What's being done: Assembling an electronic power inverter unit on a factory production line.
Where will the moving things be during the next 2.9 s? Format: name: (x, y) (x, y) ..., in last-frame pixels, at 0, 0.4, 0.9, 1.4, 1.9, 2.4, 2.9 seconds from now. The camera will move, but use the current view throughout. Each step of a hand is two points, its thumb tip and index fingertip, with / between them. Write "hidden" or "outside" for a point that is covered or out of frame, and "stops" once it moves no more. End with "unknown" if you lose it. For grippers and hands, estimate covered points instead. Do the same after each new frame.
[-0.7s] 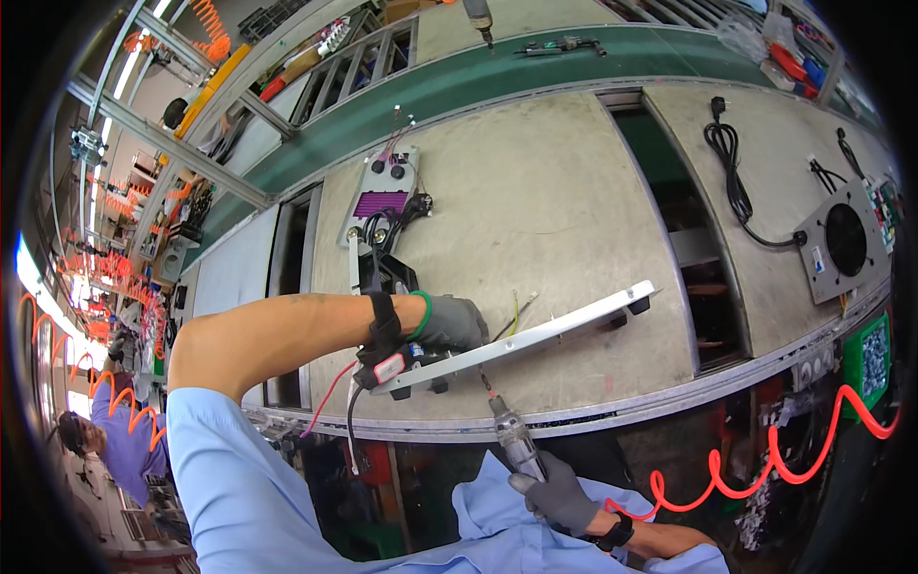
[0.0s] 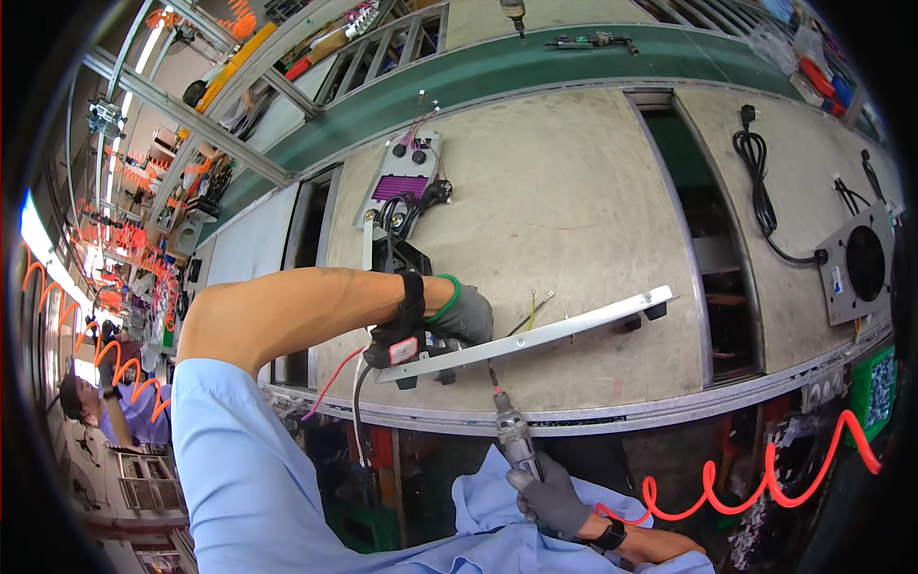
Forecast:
silver pneumatic screwdriver: (515, 438) (539, 450) (692, 493) (816, 407) (703, 436) (696, 473) (692, 489)
long grey metal inverter base plate with rubber feet: (524, 339) (533, 333) (525, 321) (516, 354) (455, 368) stops
grey control panel with purple plate and black knobs: (402, 182) (402, 182) (402, 182) (402, 182) (402, 182) (386, 167) (376, 104)
left hand: (451, 343)/(468, 341) (511, 302)/(484, 305) (473, 333)/(463, 320) (450, 364)/(450, 363) (407, 319)/(402, 281) (395, 175)/(383, 176) (383, 108)/(377, 115)
right hand: (509, 477)/(513, 468) (531, 492)/(540, 473) (691, 515)/(705, 495) (797, 440)/(815, 424) (722, 458)/(726, 440) (722, 494)/(719, 475) (715, 509)/(715, 489)

